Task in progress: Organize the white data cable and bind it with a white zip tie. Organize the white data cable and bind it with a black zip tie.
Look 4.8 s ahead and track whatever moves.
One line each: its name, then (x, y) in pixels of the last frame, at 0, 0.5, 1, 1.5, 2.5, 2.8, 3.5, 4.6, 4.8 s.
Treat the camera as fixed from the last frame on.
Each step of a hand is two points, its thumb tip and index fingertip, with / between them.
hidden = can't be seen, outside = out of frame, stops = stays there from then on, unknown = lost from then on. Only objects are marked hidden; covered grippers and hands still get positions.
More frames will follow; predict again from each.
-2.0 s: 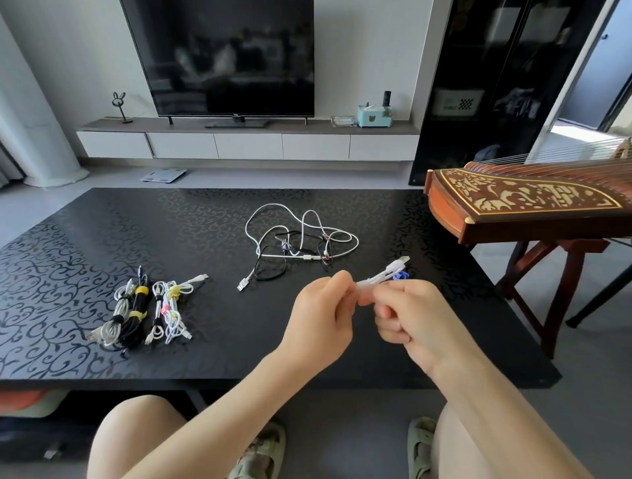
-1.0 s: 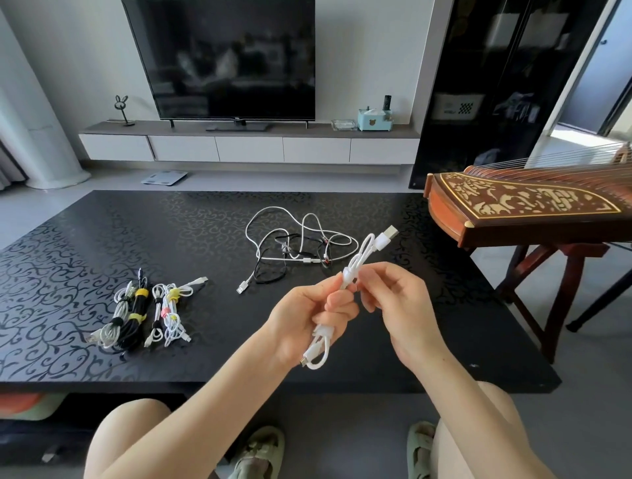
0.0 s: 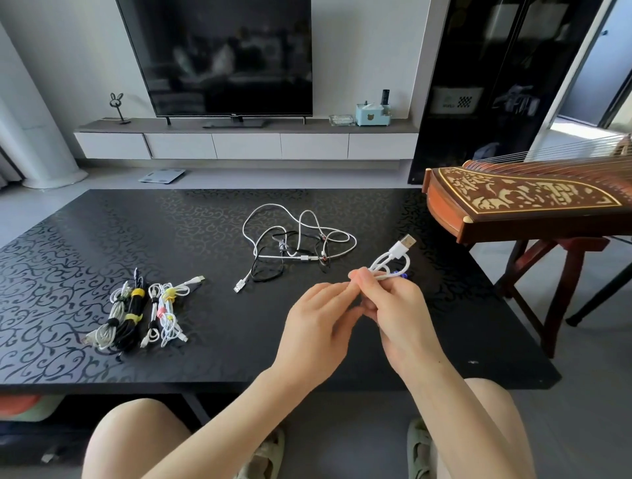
white data cable bundle with white ties: (373, 276) (251, 299) (171, 294) (170, 309) (179, 304) stops
thick white data cable: (294, 232) (294, 232) (294, 232) (294, 232) (279, 217) (285, 209) (285, 13) (349, 257) (342, 277)
left hand: (354, 303)/(366, 281) (255, 306)/(261, 312) (181, 311)/(183, 304) (216, 282)/(206, 281) (241, 178)/(246, 184) (263, 150)/(267, 157) (209, 74)/(219, 82) (242, 220)/(258, 226) (270, 231)/(284, 243)
right hand: (357, 270)/(346, 284) (273, 296)/(281, 296) (287, 337)/(280, 342) (307, 311)/(312, 311) (317, 317)/(328, 312) (294, 217)/(319, 186) outside (332, 225)/(321, 236) (327, 242)/(317, 255)

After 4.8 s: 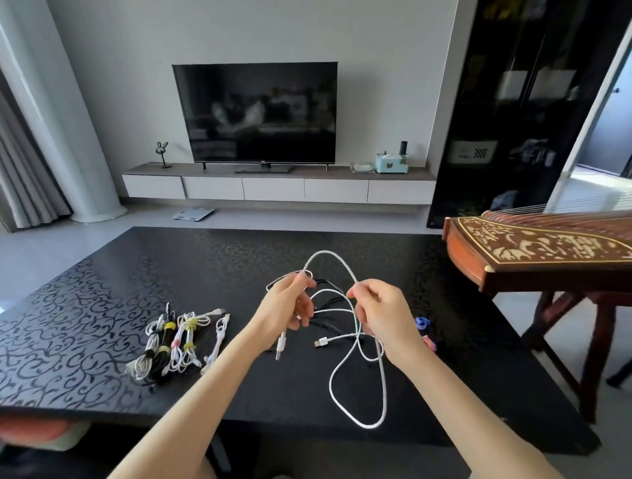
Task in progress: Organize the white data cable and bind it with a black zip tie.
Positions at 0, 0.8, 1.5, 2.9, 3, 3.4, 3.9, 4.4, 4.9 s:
thick white data cable: (367, 321) (342, 348) (312, 312) (320, 301) (320, 299) (303, 273) (314, 265) (340, 291) (349, 308)
left hand: (305, 275)/(316, 287) (333, 307)/(342, 322) (322, 268)/(316, 291) (326, 281)/(335, 286) (325, 277)/(331, 285) (296, 231)/(305, 240) (340, 226)/(323, 237) (369, 284)/(352, 290) (352, 306)/(359, 307)
right hand: (357, 288)/(347, 300) (324, 313)/(325, 345) (340, 298)/(340, 296) (335, 243)/(332, 251) (333, 241)/(329, 245) (319, 312)/(303, 333) (361, 281)/(350, 299) (354, 231)/(355, 263) (369, 260)/(373, 266)

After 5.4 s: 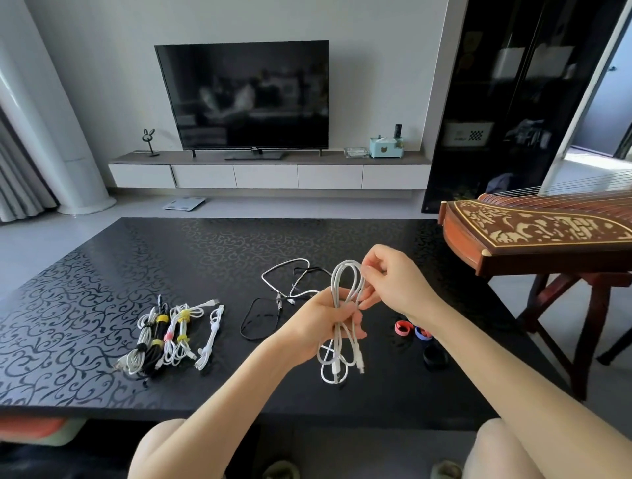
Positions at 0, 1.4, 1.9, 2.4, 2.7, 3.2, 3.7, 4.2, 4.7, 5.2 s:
thick white data cable: (343, 316) (353, 361) (349, 381) (354, 352) (357, 350) (375, 347) (365, 344) (355, 328) (381, 344) (372, 343)
black hook-and-loop cable tie: (434, 358) (434, 358) (434, 358) (435, 353) (433, 354) (407, 325) (395, 330) (384, 325) (411, 330) (411, 339)
left hand: (352, 307)/(362, 304) (345, 355)/(355, 357) (380, 366)/(368, 386) (356, 325)/(361, 348) (352, 325)/(366, 353) (382, 317)/(383, 339) (370, 318)/(375, 324) (361, 300)/(359, 324) (395, 321)/(381, 336) (395, 331)/(385, 340)
right hand: (364, 266)/(361, 273) (367, 364)/(366, 398) (382, 370)/(370, 367) (421, 357)/(437, 344) (435, 358)/(441, 368) (411, 333)/(404, 338) (397, 336)/(385, 327) (423, 328)/(416, 329) (416, 304)/(417, 297) (410, 313)/(407, 313)

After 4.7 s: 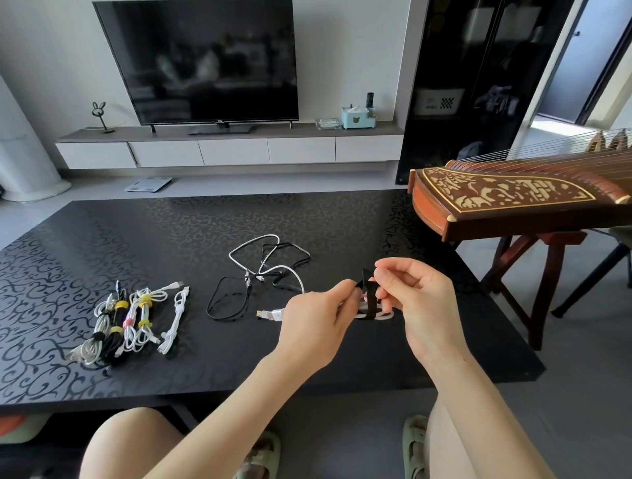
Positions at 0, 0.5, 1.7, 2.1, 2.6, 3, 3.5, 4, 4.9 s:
thick white data cable: (341, 313) (332, 313) (342, 334) (332, 325) (336, 316) (326, 308) (343, 339) (343, 321) (352, 298)
black hook-and-loop cable tie: (369, 296) (369, 306) (361, 321) (361, 309) (362, 301) (363, 309) (361, 296) (362, 297) (370, 274)
left hand: (355, 289)/(342, 305) (354, 299)/(345, 309) (355, 316)/(337, 331) (350, 330)/(337, 336) (343, 297)/(343, 316) (342, 302)/(336, 312) (364, 311)/(377, 326) (347, 303)/(353, 317) (360, 263)/(355, 276)
right hand: (374, 270)/(374, 263) (370, 280)/(366, 280) (369, 292)/(368, 303) (368, 265)/(371, 274) (388, 314)/(383, 325) (358, 301)/(354, 315) (365, 295)/(366, 308) (375, 308)/(378, 306) (376, 286)/(364, 278)

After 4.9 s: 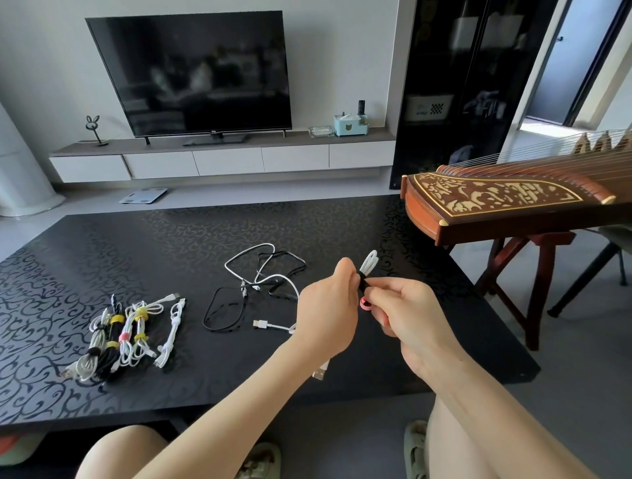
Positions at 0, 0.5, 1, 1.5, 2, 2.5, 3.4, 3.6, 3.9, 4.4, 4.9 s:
thick white data cable: (346, 306) (341, 316) (342, 322) (355, 312) (368, 362) (334, 368) (352, 337) (351, 353) (334, 370) (318, 393) (337, 322)
black hook-and-loop cable tie: (361, 282) (361, 292) (358, 297) (375, 318) (379, 336) (367, 342) (368, 337) (366, 354) (360, 360) (355, 374) (377, 345)
left hand: (353, 271)/(348, 284) (355, 287)/(365, 302) (353, 300)/(361, 308) (359, 298)/(361, 311) (370, 360)/(354, 340) (355, 347)/(340, 345) (359, 335)/(329, 320) (363, 352)/(330, 331) (352, 358)/(325, 343) (354, 375)/(334, 369) (323, 329)/(346, 341)
right hand: (369, 293)/(356, 286) (373, 297)/(360, 290) (373, 306)/(366, 309) (387, 330)/(376, 333) (360, 310)/(363, 288) (376, 353)/(357, 336) (365, 317)/(370, 354) (351, 336)/(365, 357) (350, 338)/(350, 346) (339, 382)/(363, 379) (367, 322)/(378, 362)

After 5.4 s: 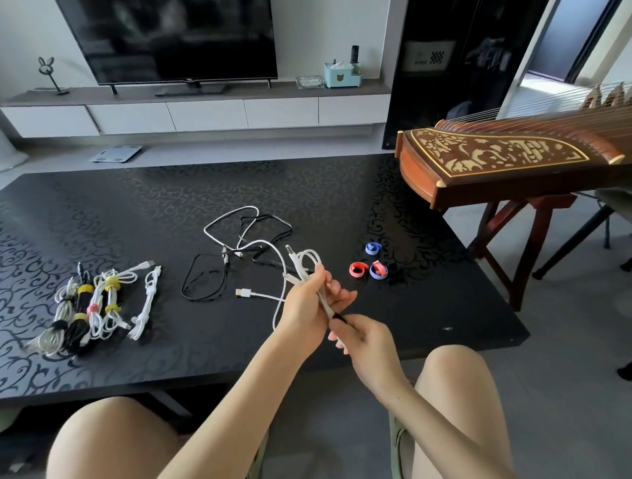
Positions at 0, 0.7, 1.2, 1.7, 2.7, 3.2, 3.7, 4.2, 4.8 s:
thick white data cable: (316, 291) (317, 284) (318, 289) (285, 290) (311, 294) (312, 292) (308, 295) (326, 307) (346, 358)
black hook-and-loop cable tie: (338, 320) (321, 306) (318, 323) (287, 329) hidden hidden hidden (288, 338) hidden
black hook-and-loop cable tie: hidden (407, 286) (358, 285) (329, 299) (314, 274) (328, 298) (325, 301) (340, 315) (353, 334)
left hand: (321, 264)/(329, 280) (333, 264)/(326, 270) (357, 271)/(349, 281) (312, 274)/(302, 281) (314, 289)/(319, 304) (303, 265)/(313, 291) (303, 263)/(307, 275) (328, 280)/(315, 301) (353, 332)/(348, 349)
right hand: (330, 319)/(328, 339) (404, 280)/(409, 283) (357, 271)/(354, 291) (322, 295)/(341, 337) (321, 277)/(312, 287) (321, 299)/(319, 279) (351, 330)/(351, 341) (365, 342)/(367, 329) (359, 295)/(362, 303)

